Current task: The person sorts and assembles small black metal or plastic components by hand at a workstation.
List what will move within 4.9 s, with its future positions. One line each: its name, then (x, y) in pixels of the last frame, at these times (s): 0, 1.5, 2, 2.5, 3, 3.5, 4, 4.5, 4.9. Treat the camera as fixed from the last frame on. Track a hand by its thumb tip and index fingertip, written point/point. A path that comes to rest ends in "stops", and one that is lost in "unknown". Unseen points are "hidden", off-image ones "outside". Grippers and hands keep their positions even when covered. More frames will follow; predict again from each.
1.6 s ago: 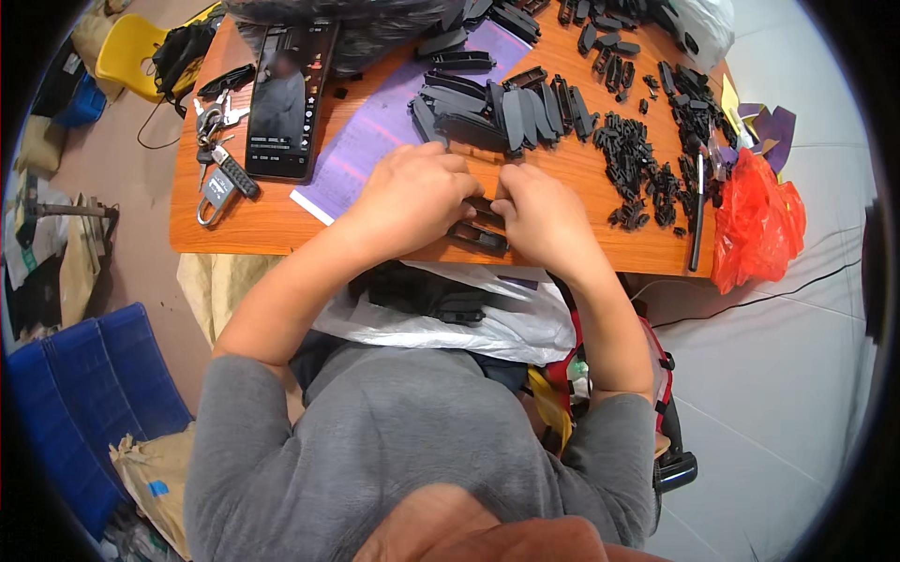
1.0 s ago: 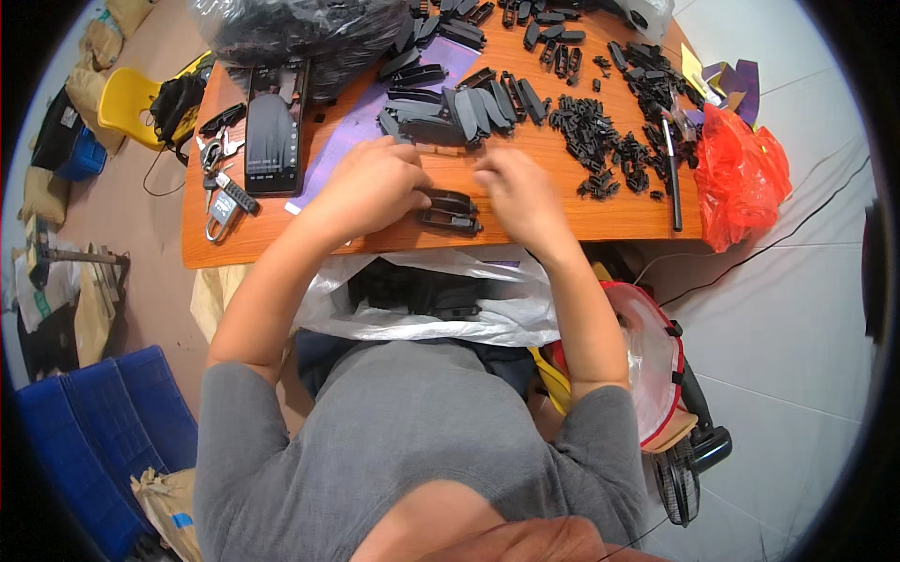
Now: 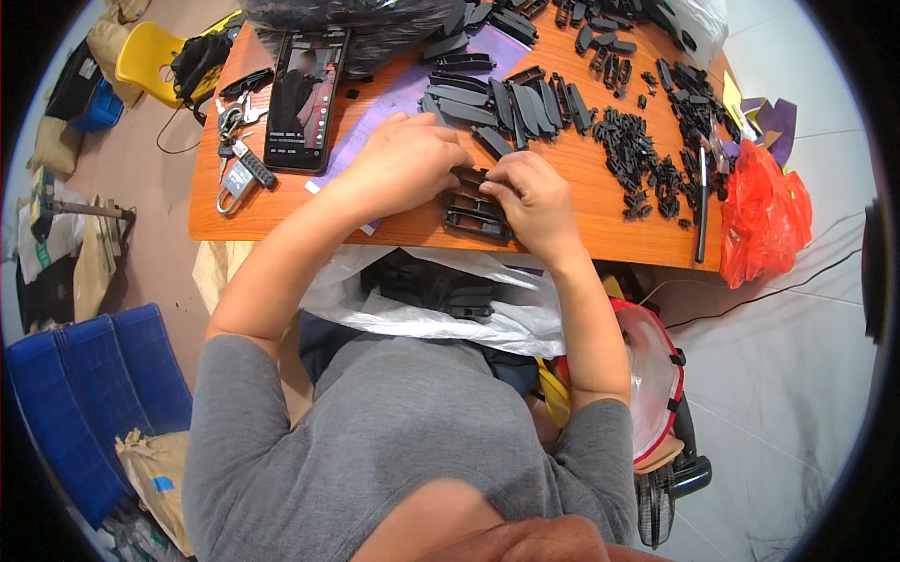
black plastic housing: (474, 178) (479, 184) (464, 197) stops
black plastic housing: hidden hidden (504, 151) (512, 143) (504, 171) (498, 167) (495, 169) (474, 174) (474, 174)
small black clip: hidden hidden (625, 207) (572, 182) (573, 180) (510, 168) hidden hidden hidden
left hand: (449, 184)/(460, 164) (446, 179)/(456, 162) (478, 154)/(491, 139) (487, 149)/(493, 143) (492, 168)/(507, 154) (477, 172)/(479, 152) (475, 176)/(481, 157) (483, 144)/(493, 130) (537, 124)/(535, 91)
right hand: (488, 186)/(499, 179) (498, 172)/(498, 167) (629, 220)/(629, 206) (561, 186)/(578, 186) (569, 194)/(573, 184) (519, 179)/(520, 170) (516, 164)/(520, 161) (644, 181)/(643, 179) (627, 205)/(636, 194)

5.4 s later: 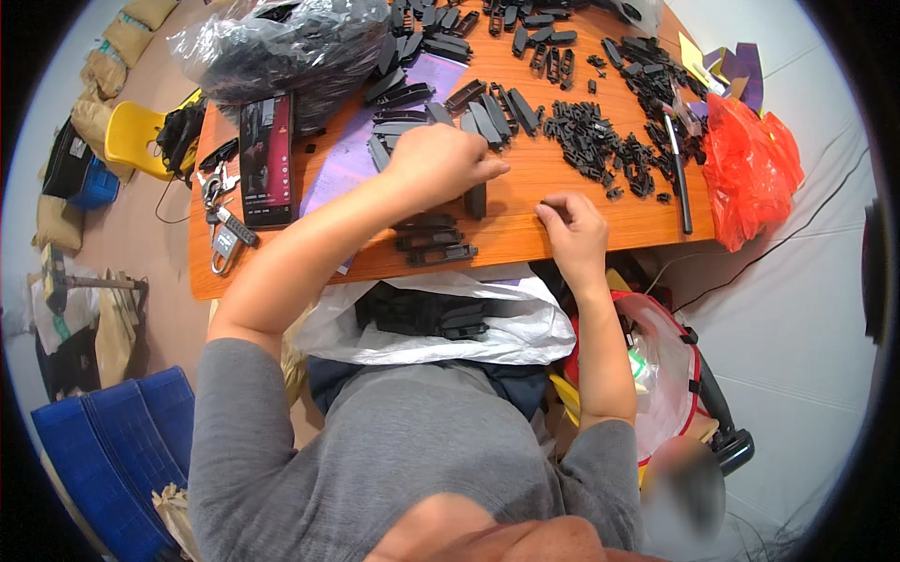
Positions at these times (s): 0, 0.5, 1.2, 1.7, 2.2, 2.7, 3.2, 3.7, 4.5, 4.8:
black plastic housing: (477, 194) (483, 193) (489, 192) (492, 189) (498, 190) (430, 187) stops
black plastic housing: hidden hidden hidden hidden hidden (356, 164) (475, 151) (519, 190) (428, 152) (427, 171)
small black clip: (541, 209) (540, 197) (498, 188) hidden hidden hidden hidden hidden hidden hidden
small black clip: hidden hidden hidden hidden hidden hidden (616, 193) (528, 196) hidden hidden
left hand: (508, 169)/(469, 166) (469, 185)/(478, 170) (475, 194)/(472, 177) (479, 195)/(476, 176) (486, 195)/(480, 177) (373, 144)/(389, 133) (458, 171)/(461, 143) (501, 207)/(498, 187) (416, 156)/(419, 137) (399, 168)/(402, 151)
right hand: (543, 207)/(547, 205) (544, 214)/(547, 204) (511, 197)/(509, 191) (516, 195)/(511, 183) (515, 179)/(522, 178) (560, 181)/(565, 182) (619, 200)/(623, 190) (535, 204)/(540, 200) (562, 173)/(565, 176) (522, 193)/(527, 194)

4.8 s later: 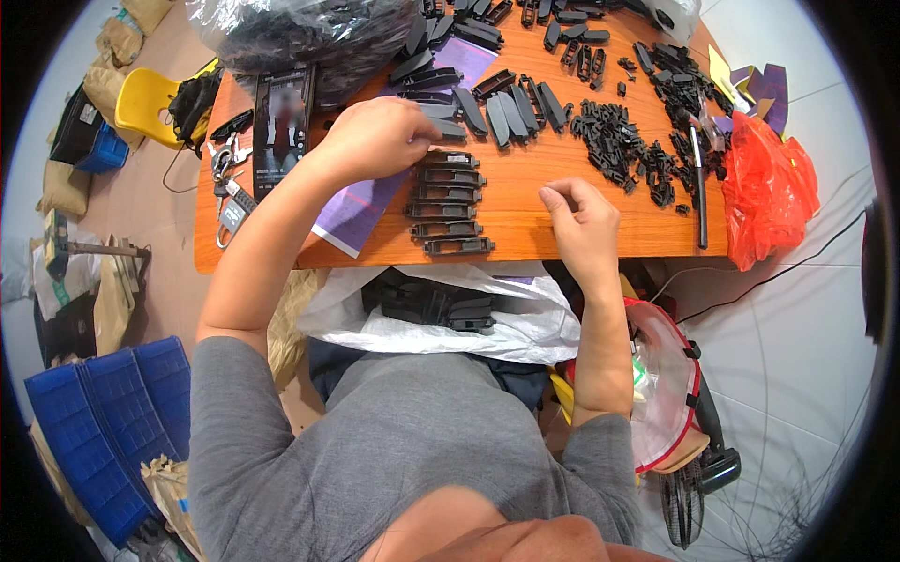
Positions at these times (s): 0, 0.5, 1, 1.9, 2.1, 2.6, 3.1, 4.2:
black plastic housing: hidden (478, 100) (546, 188) (527, 181) (536, 197) stops
black plastic housing: hidden hidden hidden hidden hidden (478, 115) (534, 126) (541, 164)
small black clip: hidden (612, 176) (553, 187) hidden hidden hidden hidden hidden
small black clip: hidden hidden hidden hidden hidden (592, 154) (584, 188) hidden
left hand: (421, 153)/(425, 136) (454, 122)/(459, 83) (519, 189)/(526, 163) (508, 185)/(514, 167) (466, 125)/(485, 114) (461, 109)/(465, 99) (523, 131)/(532, 112) (525, 165)/(536, 143)
right hand: (545, 191)/(549, 193) (613, 184)/(618, 175) (553, 197)/(562, 192) (539, 176)/(542, 175) (586, 176)/(585, 171) (597, 161)/(600, 155) (585, 192)/(591, 185) (562, 163)/(556, 155)

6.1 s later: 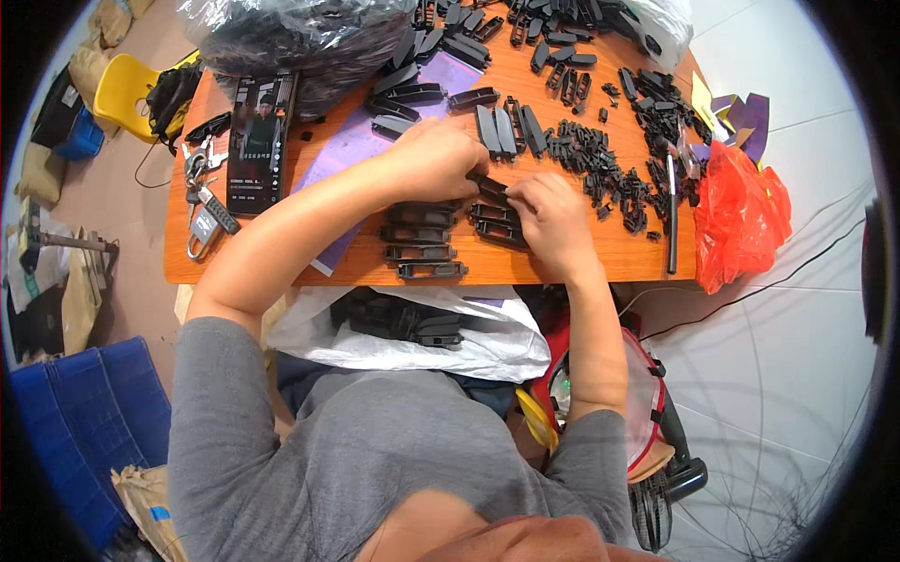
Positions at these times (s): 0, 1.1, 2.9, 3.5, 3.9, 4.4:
black plastic housing: (492, 188) (497, 209) stops
black plastic housing: hidden hidden (507, 143) (482, 168) stops
small black clip: hidden hidden hidden (554, 154) (492, 163) hidden
left hand: (467, 190)/(471, 172) (449, 134)/(466, 121) (493, 129)/(504, 126) (464, 167)/(465, 147) (458, 174)/(463, 155) (452, 175)/(455, 160)
right hand: (516, 202)/(516, 197) (586, 181)/(592, 176) (570, 165)/(575, 155) (556, 161)/(562, 157) (505, 169)/(504, 164) (505, 170)/(505, 167)

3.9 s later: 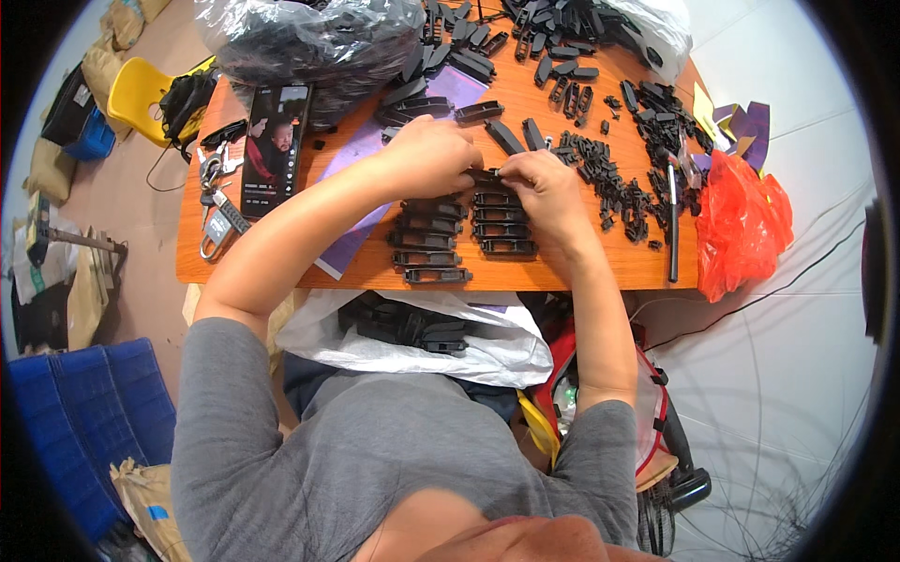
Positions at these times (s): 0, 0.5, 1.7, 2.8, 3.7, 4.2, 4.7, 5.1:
black plastic housing: (485, 177) (486, 178) (500, 191) stops
black plastic housing: (505, 138) (505, 138) (511, 153) (493, 157) (494, 163) (497, 177) stops
black plastic housing: (534, 136) (534, 136) (534, 136) (534, 136) (534, 141) (534, 144) (506, 153) (497, 152)
small black clip: hidden hidden (550, 200) (513, 154) hidden hidden hidden hidden
small black clip: hidden hidden hidden hidden hidden hidden (561, 161) (511, 147)
left hand: (464, 184)/(470, 166) (459, 184)/(463, 170) (496, 146)/(505, 133) (470, 162)/(471, 144) (467, 169)/(468, 154) (520, 132)/(530, 126) (480, 159)/(494, 140) (473, 154)/(498, 119)
right hand: (510, 179)/(509, 174) (510, 180)/(510, 177) (550, 207)/(554, 195) (526, 164)/(526, 158) (502, 159)/(505, 155) (583, 165)/(582, 162) (561, 173)/(564, 156) (503, 152)/(515, 148)

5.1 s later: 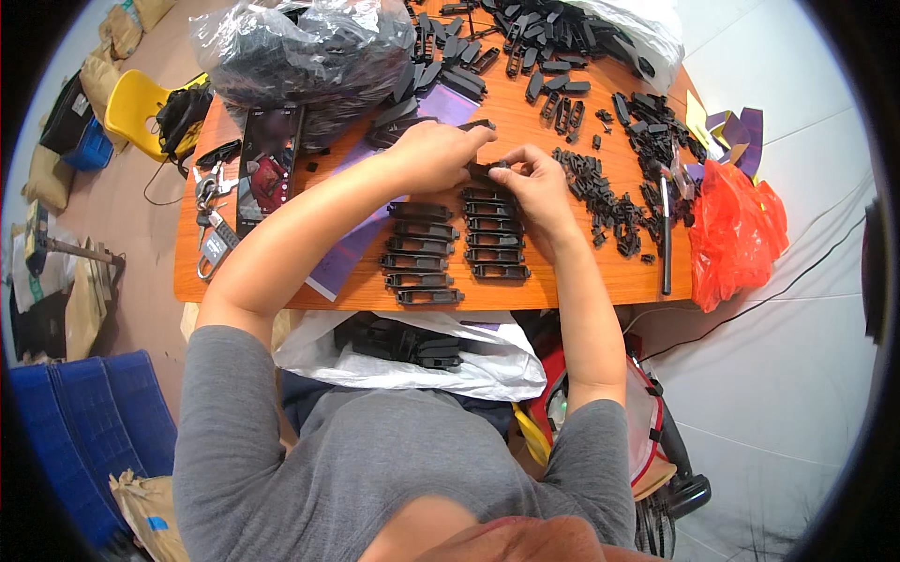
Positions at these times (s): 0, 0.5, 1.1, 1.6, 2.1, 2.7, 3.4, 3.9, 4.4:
black plastic housing: (477, 128) (477, 128) (477, 128) (487, 156) (488, 159) (487, 162) (480, 162) (487, 169) (487, 169)
small black clip: hidden hidden hidden (536, 162) (548, 156) (497, 152) hidden hidden hidden
left hand: (462, 174)/(487, 137) (461, 173)/(485, 137) (463, 178)/(488, 146) (470, 163)/(475, 145) (464, 164)/(471, 150) (467, 166)/(470, 153) (463, 163)/(472, 153) (446, 142)/(460, 132) (394, 154)/(393, 151)
right hand: (493, 171)/(504, 166) (498, 172)/(510, 169) (502, 169)/(508, 169) (541, 173)/(549, 169) (558, 162)/(554, 149) (500, 151)/(501, 148) (499, 155)/(499, 151) (521, 157)/(537, 158) (515, 145)/(512, 135)

